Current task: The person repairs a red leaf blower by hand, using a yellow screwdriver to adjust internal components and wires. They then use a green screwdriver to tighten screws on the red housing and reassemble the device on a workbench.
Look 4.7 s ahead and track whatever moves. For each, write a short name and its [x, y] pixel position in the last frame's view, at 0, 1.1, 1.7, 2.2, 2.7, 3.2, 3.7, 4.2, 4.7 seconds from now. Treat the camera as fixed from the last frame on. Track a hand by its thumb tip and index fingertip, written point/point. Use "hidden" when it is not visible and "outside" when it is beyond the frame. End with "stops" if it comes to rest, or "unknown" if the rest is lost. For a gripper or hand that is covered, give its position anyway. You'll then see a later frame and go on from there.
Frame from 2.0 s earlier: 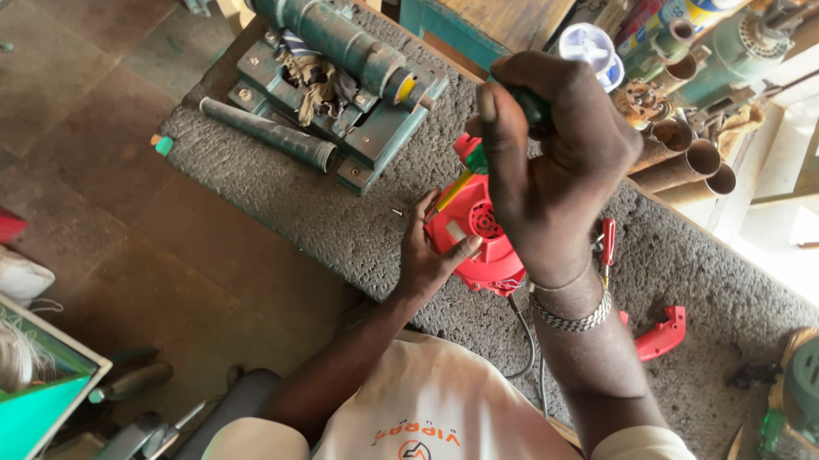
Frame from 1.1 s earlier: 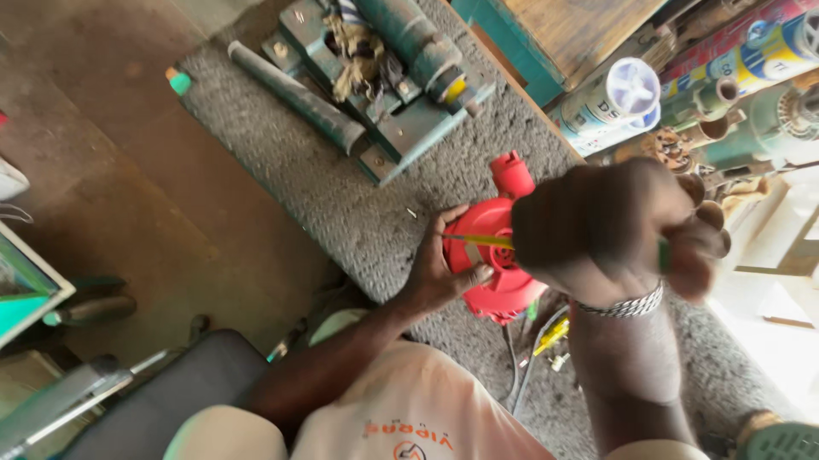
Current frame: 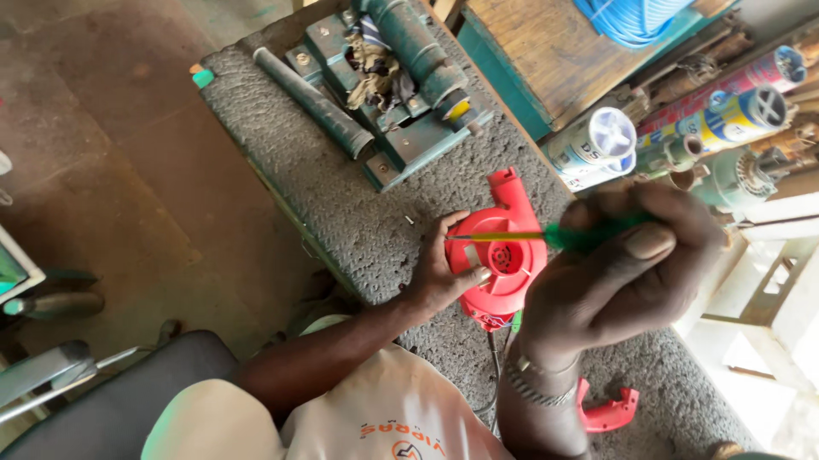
green-handled screwdriver with yellow shaft: [563, 235] [548, 225] [530, 240] [533, 229] [546, 236] [549, 235] [646, 183] [615, 288] [596, 262]
red leaf blower housing: [499, 256] [502, 250] [487, 253] [496, 253] [499, 254] [479, 242] [495, 237] [487, 249] [529, 265]
left hand: [486, 272]/[464, 215] [488, 269]/[468, 210] [482, 268]/[462, 230] [483, 264]/[450, 234] [491, 266]/[452, 240] [483, 264]/[451, 240] [480, 246]/[448, 222] [483, 254]/[460, 231] [479, 254]/[449, 232]
right hand: [654, 236]/[620, 208] [803, 216]/[676, 200] [612, 218]/[592, 200] [602, 235]/[594, 202] [739, 192]/[664, 180] [628, 228]/[607, 208] [736, 147]/[666, 144] [703, 186]/[647, 223] [646, 190]/[599, 177]

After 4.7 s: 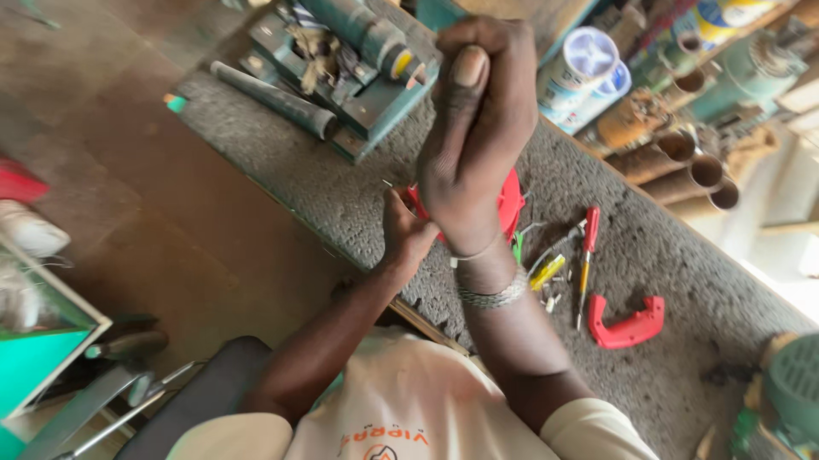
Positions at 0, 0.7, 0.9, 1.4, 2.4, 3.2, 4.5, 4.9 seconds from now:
green-handled screwdriver with yellow shaft: [459, 142] [433, 119] [424, 125] [454, 106] [437, 159] [458, 93] [653, 70] [590, 34]
red leaf blower housing: [504, 204] [459, 202] [457, 199] [467, 197] [470, 208] [471, 200] stops
left hand: [453, 206]/[421, 193] [459, 212]/[420, 197] [460, 214]/[418, 197] [459, 211]/[417, 192] [464, 223]/[415, 187] [448, 187]/[426, 158] [394, 144]/[399, 140] [501, 137]/[512, 124]
right hand: [467, 56]/[447, 66] [465, 42]/[465, 43] [471, 38]/[475, 64] [499, 22]/[512, 16] [602, 92]/[517, 134] [420, 114]/[422, 88] [568, 87]/[608, 70] [559, 32]/outside

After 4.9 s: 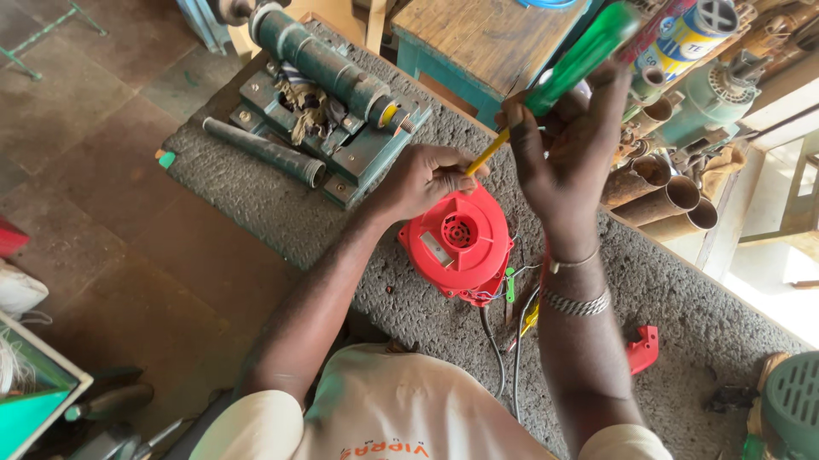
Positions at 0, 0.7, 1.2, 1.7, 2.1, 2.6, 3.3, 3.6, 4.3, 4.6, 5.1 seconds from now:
green-handled screwdriver with yellow shaft: [540, 102] [518, 112] [509, 114] [488, 138] [485, 122] [472, 156] [496, 133] [499, 110] [544, 110] [511, 153] [521, 105]
left hand: [476, 181]/[484, 169] [469, 178]/[474, 163] [469, 180]/[464, 168] [471, 240]/[434, 202] [470, 237]/[435, 204] [469, 237]/[436, 208] [470, 240]/[433, 205] [468, 234]/[430, 202] stops
right hand: [514, 100]/[559, 75] [503, 118]/[545, 76] [519, 80]/[558, 44] [562, 64]/[536, 62] [542, 41]/[509, 60] [556, 52]/[524, 78] [598, 56]/[542, 108] [575, 13]/[537, 60] [593, 10]/[552, 38] [585, 58]/[567, 66] [602, 10]/[568, 45]

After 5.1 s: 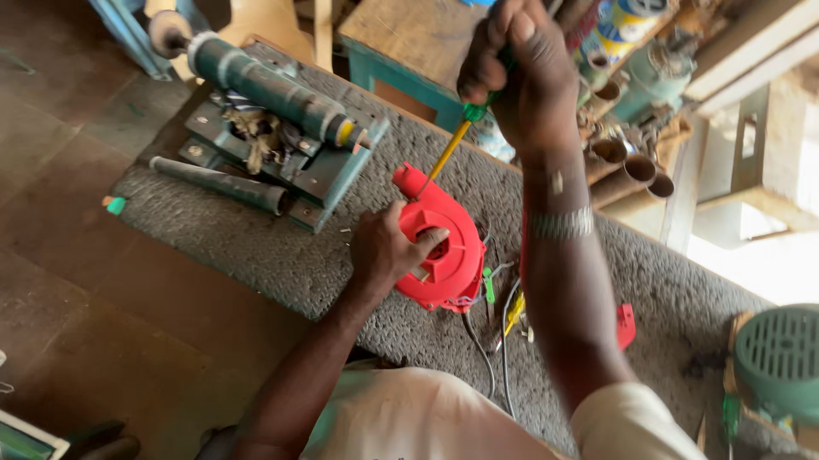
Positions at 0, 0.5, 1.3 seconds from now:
green-handled screwdriver with yellow shaft: [472, 114] [440, 167] [466, 144]
right hand: [535, 15]/[509, 50] [492, 33]/[465, 85] [562, 58]/[535, 101]

